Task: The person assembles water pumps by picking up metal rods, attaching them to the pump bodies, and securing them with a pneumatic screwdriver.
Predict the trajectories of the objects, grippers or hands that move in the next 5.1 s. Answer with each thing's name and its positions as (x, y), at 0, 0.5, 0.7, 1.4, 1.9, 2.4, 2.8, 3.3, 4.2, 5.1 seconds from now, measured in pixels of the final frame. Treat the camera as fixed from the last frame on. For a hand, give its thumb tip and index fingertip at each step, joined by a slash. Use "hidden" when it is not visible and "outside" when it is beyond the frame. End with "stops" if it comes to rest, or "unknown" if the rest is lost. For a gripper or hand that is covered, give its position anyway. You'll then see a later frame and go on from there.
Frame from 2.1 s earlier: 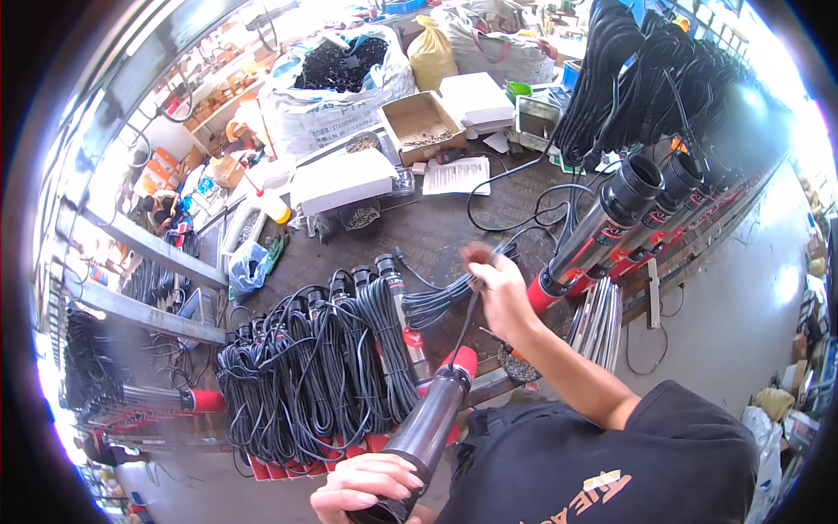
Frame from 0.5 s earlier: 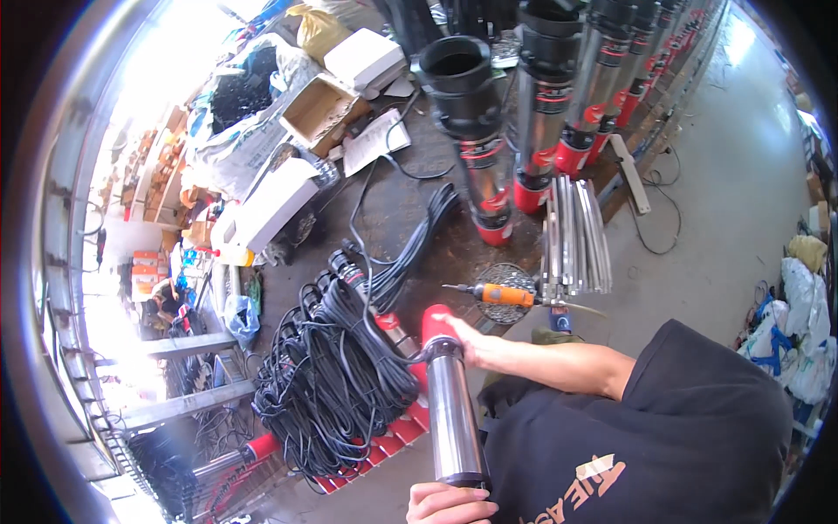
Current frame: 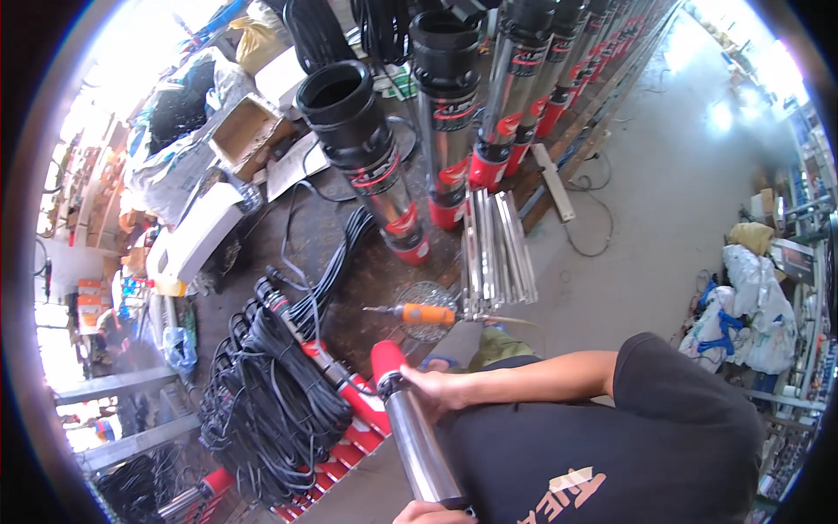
steel water pump with red base and black cable: (416, 443) (415, 435) (417, 435) (429, 444) (433, 440) (434, 444) (427, 438) (270, 326) (347, 320) (344, 323)
thin metal mesh strip: (553, 182) (547, 173) (551, 171) (356, 346) (381, 388) (385, 387) (378, 391) (308, 349) (364, 344) (360, 346)
left hand: outside (378, 388)/(386, 384) (374, 382)/(386, 388) (351, 363)/(338, 339) (384, 419)/(382, 392) (402, 412)/(380, 393) (406, 415)/(378, 398) (313, 353)/(318, 348) (364, 348)/(362, 345) (392, 348)/(351, 348)
right hand: (401, 368)/(406, 403) (552, 202)/(571, 199) (557, 200)/(571, 196) (369, 376)/(358, 354) (417, 376)/(400, 374) (445, 384)/(410, 379) (408, 384)/(356, 398) (320, 361)/(310, 340) (368, 340)/(370, 331) (363, 344)/(379, 331)

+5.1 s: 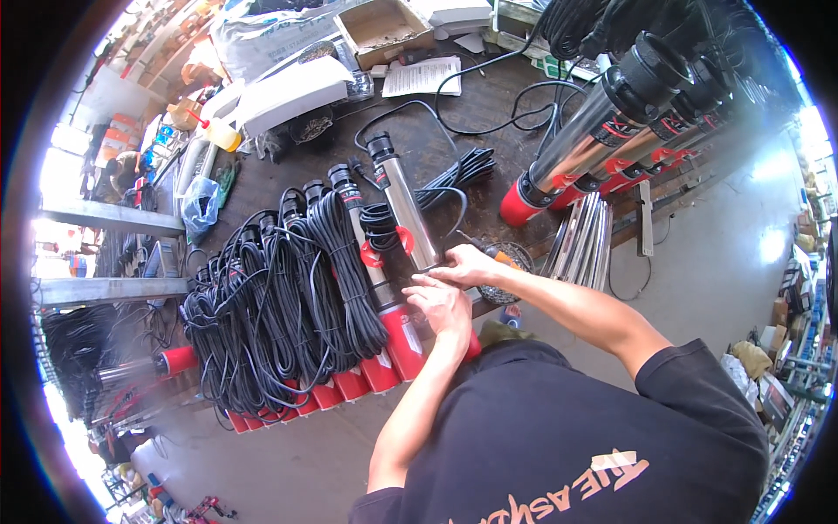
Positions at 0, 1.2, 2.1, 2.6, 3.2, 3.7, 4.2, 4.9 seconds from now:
orange pneumatic screwdriver: (505, 261) (507, 266) (519, 267) (605, 283) (517, 270) (507, 262) (498, 263) (535, 249)
left hand: (452, 293)/(418, 274) (453, 274)/(429, 265) stops
right hand: (431, 275)/(446, 270) (488, 278)/(491, 274) (510, 249)/(488, 257) (547, 263)/(566, 237) (473, 249)/(486, 237) (476, 249)/(487, 236) (474, 251)/(485, 239) (463, 254)/(474, 245)

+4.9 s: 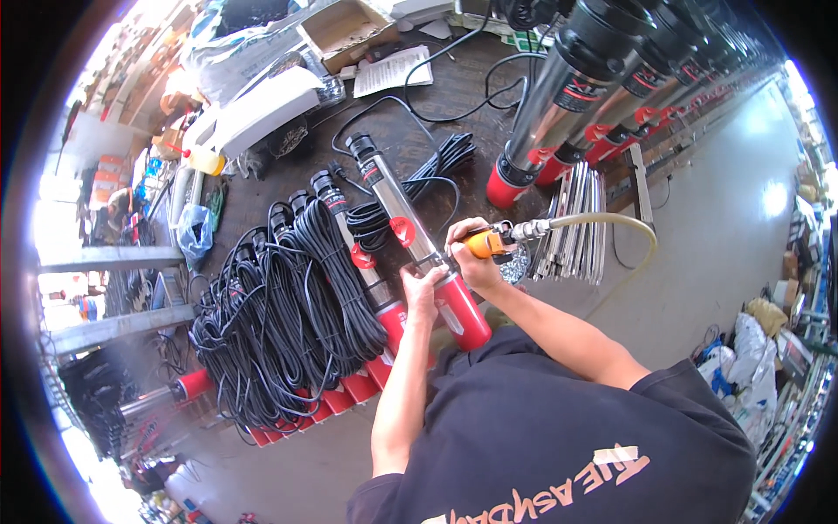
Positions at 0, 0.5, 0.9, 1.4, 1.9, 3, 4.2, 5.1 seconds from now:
orange pneumatic screwdriver: (487, 242) (481, 237) (565, 238) (590, 252) (564, 267) (477, 269) (593, 247) (504, 211)
left hand: (443, 268)/(422, 260) (438, 265)/(415, 256) (468, 256)/(450, 234) (509, 248)/(509, 253) (467, 263)/(479, 267) (422, 300)/(425, 295) (484, 254)/(479, 253) (426, 219)/(441, 216)
right hand: (448, 246)/(458, 235) (448, 241)/(454, 233) (520, 221)/(535, 209) (554, 237)/(569, 222) (528, 261)/(540, 243) (444, 269)/(447, 266) (564, 235)/(574, 216) (466, 207)/(471, 184)

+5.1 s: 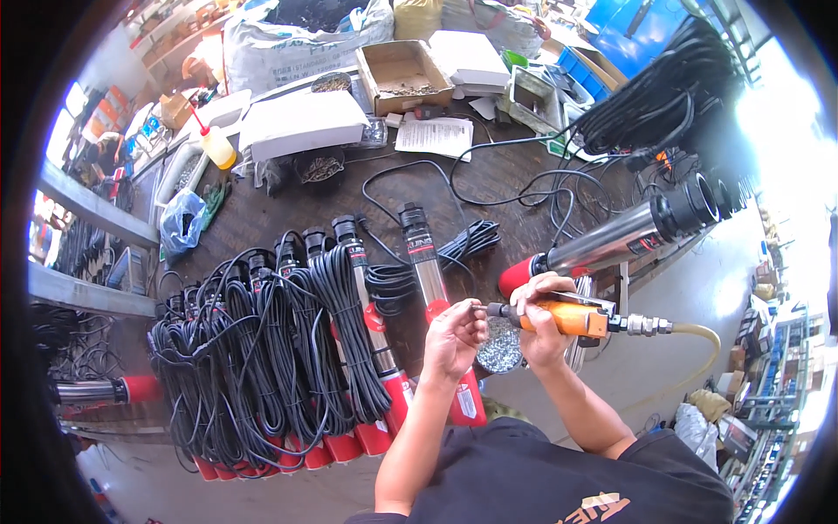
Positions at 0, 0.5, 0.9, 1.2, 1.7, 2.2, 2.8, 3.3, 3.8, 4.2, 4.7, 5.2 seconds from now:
steel water pump with red base and black cable: (437, 308) (437, 308) (437, 308) (437, 308) (437, 308) (437, 308) (437, 308) (437, 308) (437, 308) (444, 317) (438, 328) (433, 325)
orange pneumatic screwdriver: (566, 318) (511, 265) (476, 229) (473, 213) (462, 203) (467, 212) (515, 230) (482, 233) (462, 207) (460, 203) (540, 305) (509, 335)
left hand: (462, 301)/(476, 302) (432, 257)/(442, 259) (426, 235)/(435, 236) (425, 239)/(433, 235) (375, 272)/(379, 265) (412, 248)/(420, 251) (434, 242)/(442, 242) (436, 237)/(441, 241) (436, 256)/(445, 251) (475, 338)/(440, 332) (459, 335)/(411, 333) (442, 343)/(397, 325)
right hand: (532, 308)/(542, 289) (475, 258)/(485, 240) (447, 225)/(453, 211) (448, 211)/(452, 197) (436, 208)/(439, 198) (440, 210)/(444, 193) (481, 228)/(489, 206) (456, 229)/(459, 216) (438, 214)/(439, 201) (435, 211)/(439, 200) (533, 282)/(527, 260) (504, 318)/(477, 320)

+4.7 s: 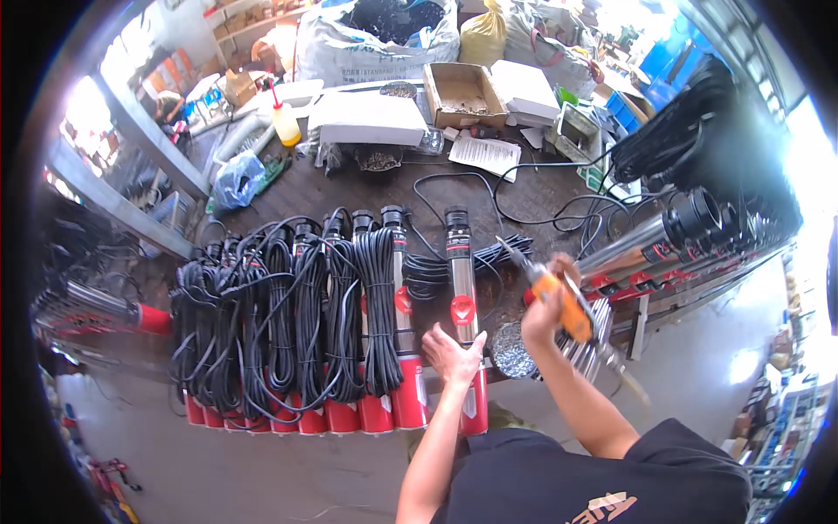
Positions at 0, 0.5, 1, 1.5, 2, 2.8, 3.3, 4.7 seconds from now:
steel water pump with red base and black cable: (463, 321) (467, 317) (482, 338) (481, 343) (494, 347) stops
orange pneumatic screwdriver: (563, 304) (527, 343) (524, 349) stops
long shiny metal rod: hidden hidden hidden hidden hidden (612, 337) (591, 318) (545, 344)
left hand: (481, 335)/(437, 325) (463, 341)/(425, 313) (469, 355)/(449, 336) (470, 347)/(443, 331) (442, 356)/(422, 345) (488, 361)/(484, 354) (502, 372)/(499, 365) (521, 262)/(503, 252)
right hand: (560, 283)/(557, 263) (526, 330)/(500, 325) (458, 438)/(456, 428) (527, 389)/(527, 383) (589, 349)/(598, 351) (609, 342)/(610, 346) (582, 326)/(595, 327) (532, 383)/(536, 374)

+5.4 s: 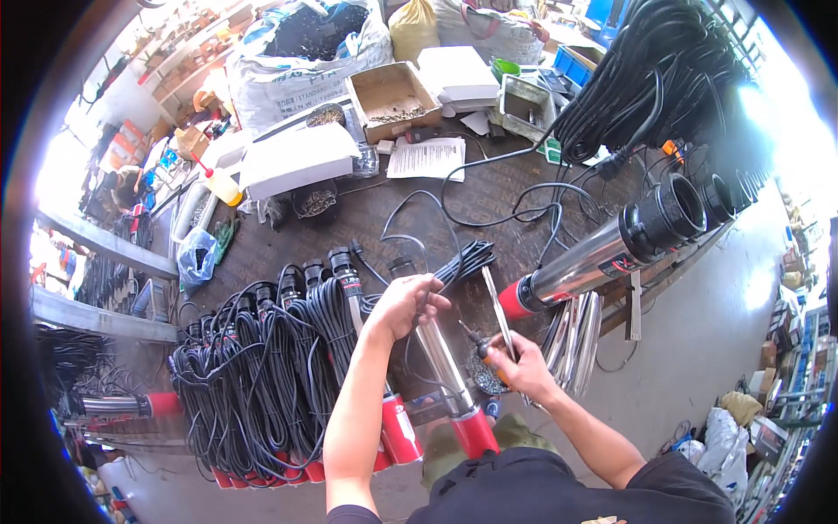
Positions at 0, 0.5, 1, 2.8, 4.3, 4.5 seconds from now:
steel water pump with red base and black cable: (443, 360) (443, 348) (439, 343) (448, 364) stops
long shiny metal rod: (499, 314) (437, 263) (439, 281) (442, 345) (440, 339) (442, 348)
left hand: (431, 280)/(438, 288) (418, 248)/(418, 251) (406, 239)/(413, 245) (430, 301)/(402, 299) (430, 299)/(403, 286) (426, 303)/(398, 286)
right hand: (490, 352)/(492, 347) (428, 288)/(436, 283) (443, 301)/(448, 284) (498, 385)/(494, 381) (430, 280)/(439, 279) (470, 329)/(461, 341)

